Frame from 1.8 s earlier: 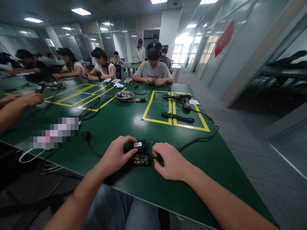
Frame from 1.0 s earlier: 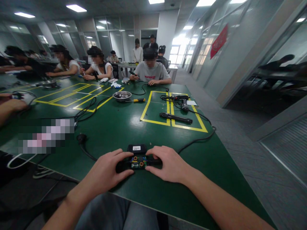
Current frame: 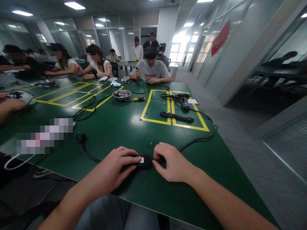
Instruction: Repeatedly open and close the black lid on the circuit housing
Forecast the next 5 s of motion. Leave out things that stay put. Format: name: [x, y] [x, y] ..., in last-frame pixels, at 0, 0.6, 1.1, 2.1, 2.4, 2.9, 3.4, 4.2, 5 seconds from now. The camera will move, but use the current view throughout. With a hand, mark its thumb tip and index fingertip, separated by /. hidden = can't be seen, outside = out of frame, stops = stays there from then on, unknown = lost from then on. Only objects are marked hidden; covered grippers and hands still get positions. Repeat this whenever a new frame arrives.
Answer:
black lid with white label: [141, 162] [138, 146] [138, 147] [140, 157] [141, 160] [138, 151] [139, 150] [135, 146] [138, 147]
left hand: [135, 164]/[145, 161] [134, 149]/[138, 144] [133, 167]/[136, 158] [136, 160]/[144, 154] [137, 164]/[145, 161] [134, 153]/[138, 148] [129, 164]/[134, 159] [132, 150]/[137, 144] [134, 149]/[137, 147]
right hand: [156, 162]/[158, 162] [152, 163]/[153, 161] [147, 168]/[146, 159] [156, 162]/[157, 163] [156, 161]/[157, 162] [147, 168]/[146, 158] [151, 164]/[149, 160] [155, 164]/[155, 163] [153, 164]/[153, 162]

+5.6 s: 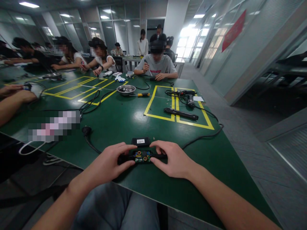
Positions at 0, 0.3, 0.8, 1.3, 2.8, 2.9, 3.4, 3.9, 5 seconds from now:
black lid with white label: [141, 142] [141, 142] [142, 146] [143, 142] [142, 142] [141, 142] [145, 155] [144, 141] [144, 141]
left hand: [133, 159]/[137, 151] [130, 153]/[130, 158] [139, 149]/[146, 143] [140, 147]/[144, 144] [138, 145]/[144, 141] [140, 145]/[145, 141] [142, 160]/[150, 155] [139, 144]/[142, 143] [140, 144]/[146, 142]
right hand: [152, 159]/[150, 151] [157, 154]/[158, 158] [158, 157]/[160, 157] [158, 157]/[160, 157] [157, 154]/[159, 156] [159, 154]/[161, 155] [160, 155]/[161, 155] [154, 157]/[154, 155] [157, 153]/[158, 154]

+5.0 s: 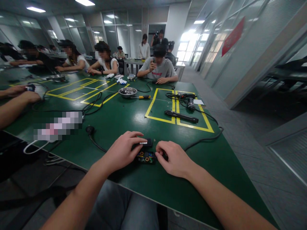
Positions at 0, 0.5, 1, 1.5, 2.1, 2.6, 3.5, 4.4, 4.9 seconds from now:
black lid with white label: [144, 142] [147, 157] [144, 141] [144, 142] [144, 142] [144, 142] [141, 144] [144, 141] [143, 141]
left hand: [140, 145]/[147, 144] [139, 162]/[152, 160] [138, 146]/[142, 143] [138, 164]/[141, 155] [131, 155]/[131, 160] [131, 156]/[132, 161] [140, 149]/[147, 141] [141, 144]/[141, 142] [138, 160]/[139, 152]
right hand: [158, 154]/[159, 156] [159, 158]/[160, 158] [157, 156]/[156, 156] [151, 164]/[150, 157] [156, 156]/[158, 160] [157, 157]/[157, 161] [157, 154]/[160, 161] [155, 153]/[156, 157] [149, 163]/[149, 154]

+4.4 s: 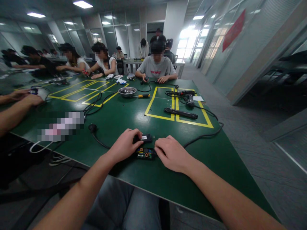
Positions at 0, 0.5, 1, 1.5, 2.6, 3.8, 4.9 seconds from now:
black lid with white label: [143, 138] [143, 138] [143, 138] [143, 138] [141, 138] [141, 139] [145, 150]
left hand: [141, 141]/[141, 140] [138, 156]/[139, 149] [138, 154]/[140, 148] [129, 151]/[132, 155] [140, 142]/[144, 138] [136, 148]/[137, 152] [146, 155]/[152, 147]
right hand: [155, 149]/[156, 153] [150, 159]/[149, 151] [152, 157]/[150, 150] [154, 150]/[155, 154] [156, 148]/[154, 152] [156, 149]/[158, 153] [159, 143]/[152, 149]

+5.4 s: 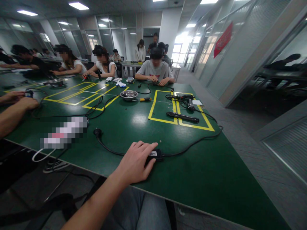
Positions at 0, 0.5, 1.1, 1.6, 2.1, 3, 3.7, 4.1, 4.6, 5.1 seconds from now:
black lid with white label: [153, 154] [152, 154] [151, 153] [151, 153] [151, 153] [147, 146] [147, 146] [141, 145] [150, 156] [143, 142]
black circuit housing with cord: [154, 158] [153, 158] [152, 157] [152, 157] [152, 157] [148, 156] [148, 157] [150, 157] [151, 160] [148, 157]
left hand: [153, 159]/[158, 146] [151, 160]/[158, 149] [150, 159]/[154, 155] [149, 158]/[153, 155] [150, 158]/[153, 155] [139, 158]/[141, 152] [134, 155]/[137, 161] [140, 148]/[145, 144] [146, 160]/[155, 157] [140, 146]/[143, 141]

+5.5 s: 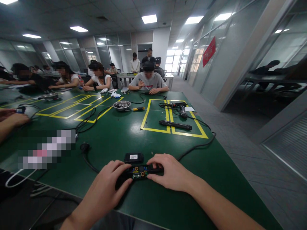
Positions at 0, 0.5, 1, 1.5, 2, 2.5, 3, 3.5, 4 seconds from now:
black lid with white label: [134, 157] [134, 157] [134, 156] [142, 171] [137, 157] [138, 157] [138, 157] [142, 170] [138, 157]
left hand: [129, 178]/[132, 168] [125, 174]/[128, 179] [132, 160]/[139, 154] [139, 178]/[147, 171] [133, 166]/[136, 162] [134, 178]/[136, 170] [130, 165]/[132, 168] [140, 176]/[147, 170] [135, 160]/[136, 158]
right hand: [149, 178]/[147, 169] [155, 170]/[155, 172] [155, 173]/[155, 172] [156, 172]/[156, 171] [150, 179]/[148, 168] [149, 178]/[146, 168] [154, 170]/[156, 172] [156, 172]/[156, 172] [156, 172]/[154, 171]

